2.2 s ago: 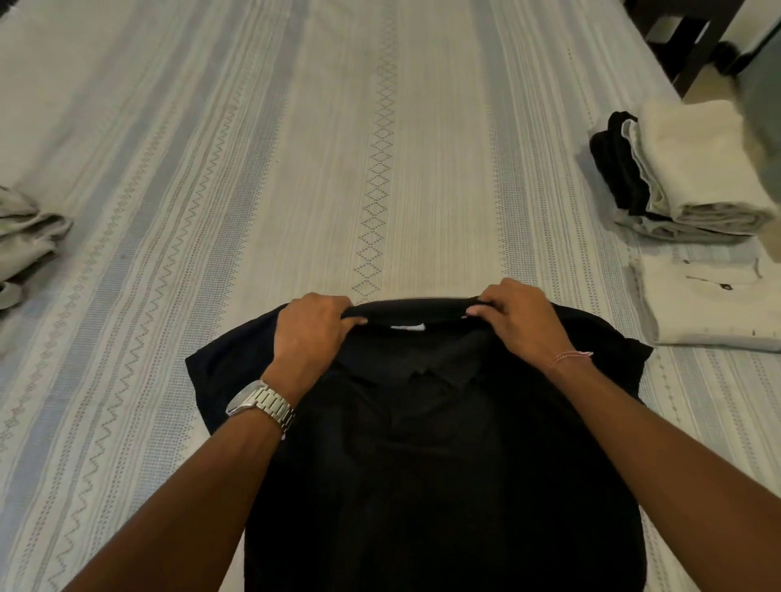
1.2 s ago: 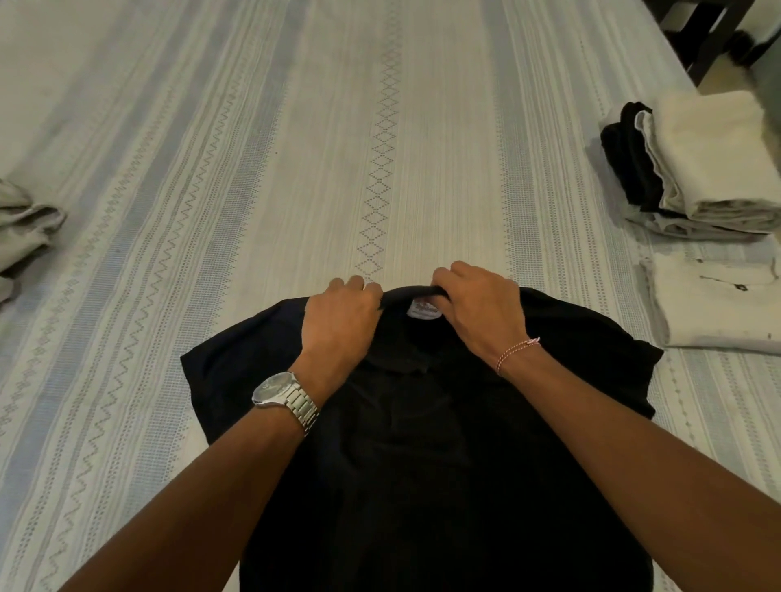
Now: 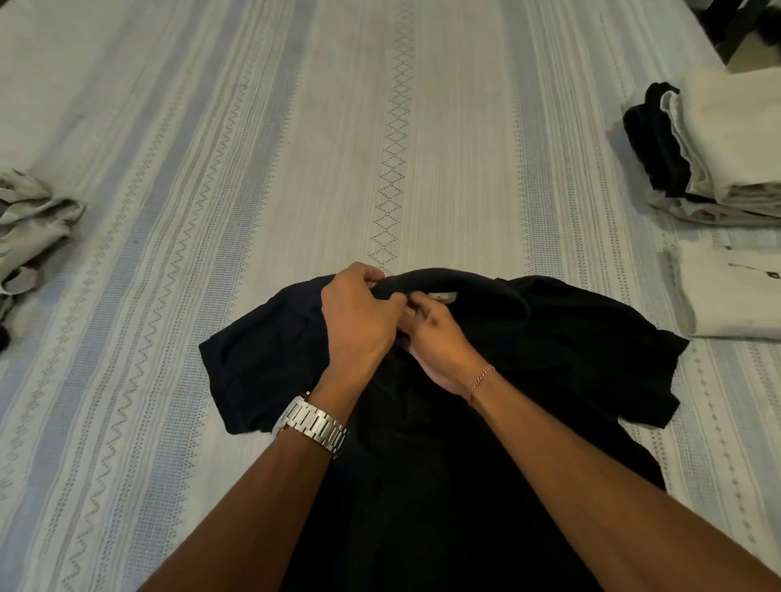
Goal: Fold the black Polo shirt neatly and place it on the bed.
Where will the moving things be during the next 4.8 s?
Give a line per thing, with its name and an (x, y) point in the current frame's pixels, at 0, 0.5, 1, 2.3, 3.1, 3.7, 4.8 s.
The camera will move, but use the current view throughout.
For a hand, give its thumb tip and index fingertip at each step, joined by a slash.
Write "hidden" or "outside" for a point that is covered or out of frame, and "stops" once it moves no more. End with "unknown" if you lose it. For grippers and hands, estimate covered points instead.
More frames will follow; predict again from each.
black polo shirt: (445, 474) (442, 472) (449, 474) (457, 470) (462, 469) (463, 474) (454, 469)
left hand: (393, 291)/(380, 273) (376, 289)/(375, 280) (405, 357)/(413, 312) (474, 338)/(471, 333) (496, 310)/(490, 341) (493, 314)/(499, 322) (368, 312)/(364, 295)
right hand: (390, 310)/(380, 299) (383, 296)/(368, 298) (466, 370)/(444, 321) (515, 312)/(502, 313) (490, 319)/(492, 305) (485, 345)/(485, 348) (509, 323)/(516, 306)

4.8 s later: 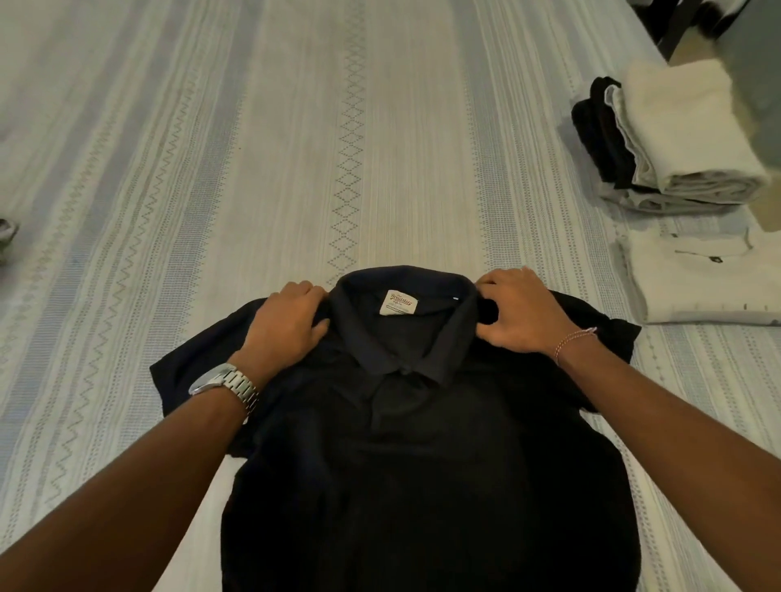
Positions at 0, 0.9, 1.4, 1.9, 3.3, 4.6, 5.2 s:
black polo shirt: (421, 474) (417, 450) hidden hidden hidden hidden hidden
left hand: (326, 320)/(322, 303) (198, 182)/(180, 197) unknown
right hand: (468, 322)/(476, 304) (584, 181)/(606, 183) unknown

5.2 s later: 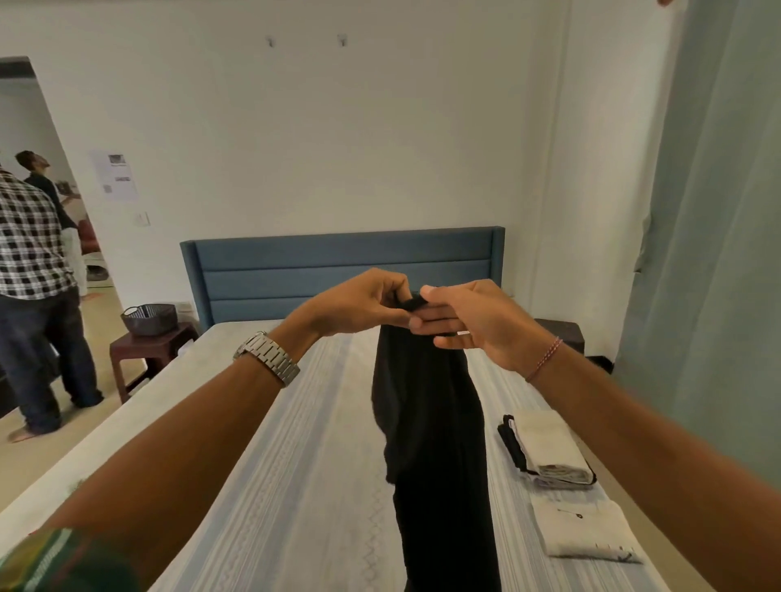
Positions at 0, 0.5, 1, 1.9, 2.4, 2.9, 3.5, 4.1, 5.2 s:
black polo shirt: (439, 464) (409, 447) (402, 448) (398, 384) (390, 415) (387, 432) (379, 510) outside (410, 584)
left hand: (417, 323)/(410, 315) (411, 321)/(412, 320) (358, 295)/(371, 298) (291, 250)/(296, 262) (283, 243)/(291, 251) (273, 251)/(278, 265) (232, 286)/(235, 315) (235, 366)/(219, 403) (363, 482)/(350, 491)
right hand: (422, 289)/(411, 303) (431, 316)/(405, 283) (427, 293)/(408, 287) (506, 242)/(514, 259) (521, 238)/(511, 245) (533, 247)/(526, 261) (553, 296)/(553, 301) (677, 383)/(671, 378) (464, 487)/(485, 491)

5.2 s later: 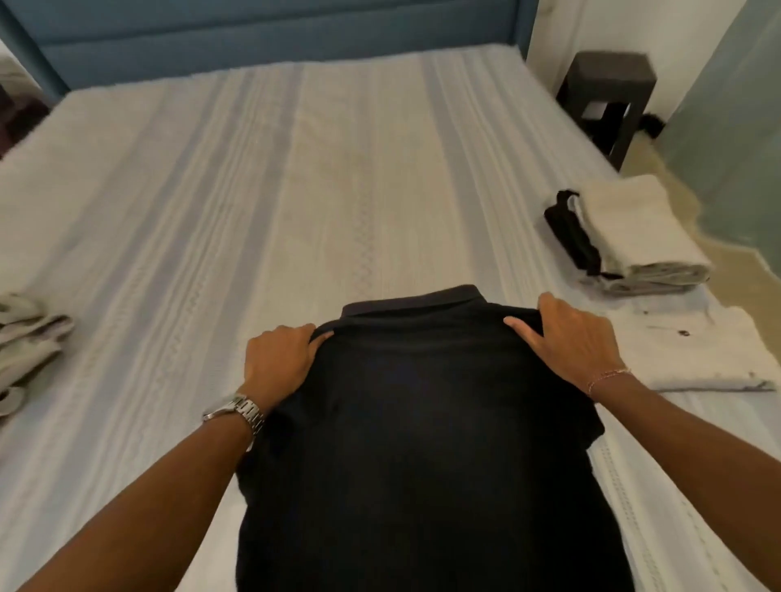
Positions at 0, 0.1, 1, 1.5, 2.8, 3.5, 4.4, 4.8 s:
black polo shirt: (425, 474) (425, 472) (432, 473) (434, 504) (432, 538) (437, 559) (433, 572) (431, 571)
left hand: (328, 326)/(308, 338) (335, 327)/(315, 339) (337, 335)/(320, 337) (326, 380)/(314, 371) outside outside outside outside
right hand: (512, 319)/(551, 323) (500, 319)/(537, 321) (494, 328)/(515, 334) (497, 366)/(512, 331) outside outside outside outside

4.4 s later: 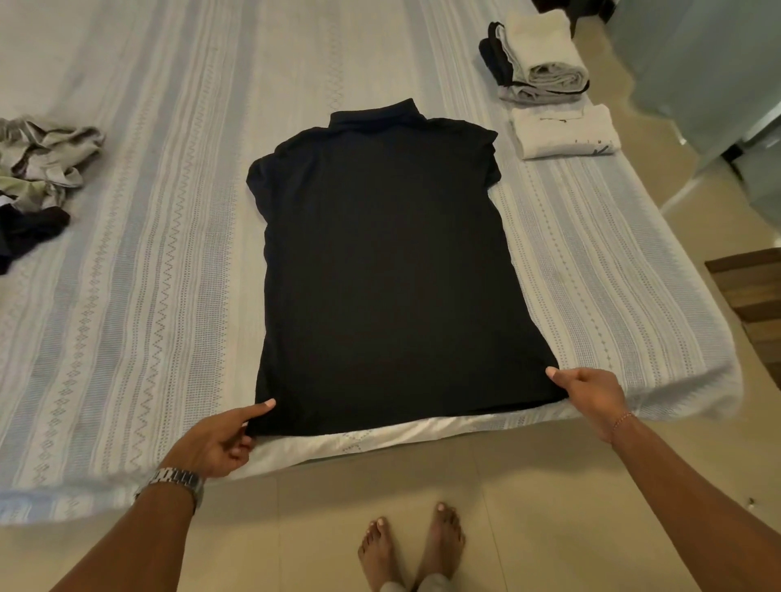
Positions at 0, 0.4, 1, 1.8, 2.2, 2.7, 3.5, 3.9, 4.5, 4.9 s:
black polo shirt: (390, 271) (389, 268) (392, 266) (393, 270) (395, 275) (389, 282) (389, 282) (383, 260) (383, 240) (384, 231)
left hand: (275, 409)/(260, 422) (277, 385)/(280, 395) (259, 418)/(258, 421) (255, 431)/(252, 428) (268, 437)/(242, 456) (324, 344)/(299, 332) (424, 212)/(412, 193) (452, 192)/(433, 168) (463, 152)/(448, 136) (475, 148)/(454, 129)
right hand: (547, 368)/(554, 384) (549, 364)/(555, 377) (568, 358)/(573, 377) (566, 385)/(562, 388) (562, 400)/(577, 397) (534, 326)/(546, 319) (480, 193)/(492, 194) (504, 175)/(505, 189) (522, 137)/(518, 140) (524, 127)/(524, 120)

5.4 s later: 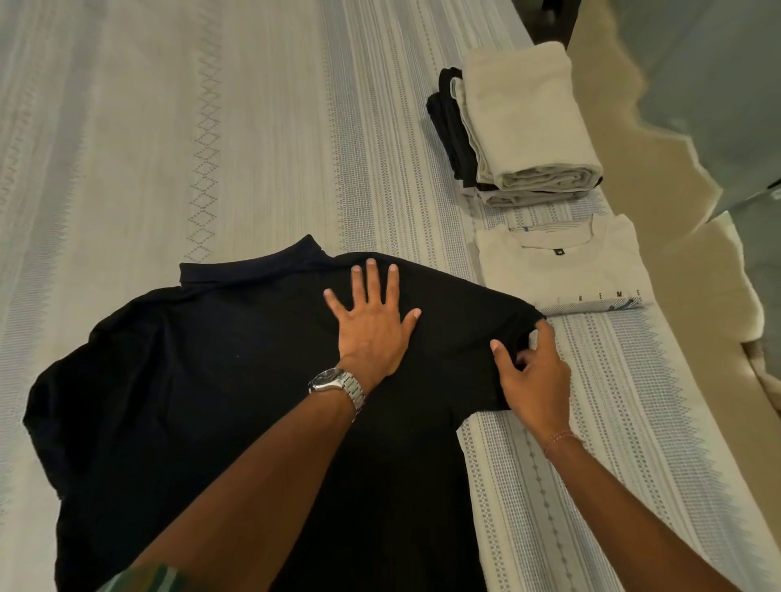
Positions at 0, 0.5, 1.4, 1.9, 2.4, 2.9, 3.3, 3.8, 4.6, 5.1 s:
black polo shirt: (271, 464) (266, 456) (262, 461) (250, 454) (249, 461) (237, 446) (230, 443) (233, 434) (250, 531) (245, 553)
left hand: (417, 306)/(390, 264) (453, 312)/(419, 265) (370, 303)/(375, 319) (271, 317)/(286, 316) (257, 326)/(225, 312) (370, 259)/(352, 258) (371, 244)/(357, 261) (368, 243)/(355, 245) (354, 458)/(329, 466) (405, 581)/(390, 584)
right hand: (496, 340)/(526, 322) (516, 334)/(522, 345) (342, 352)/(359, 312) (293, 396)/(312, 343) (304, 399)/(324, 355) (362, 351)/(372, 355) (375, 346)/(378, 359) (378, 346)/(386, 358) (376, 531)/(400, 505) outside

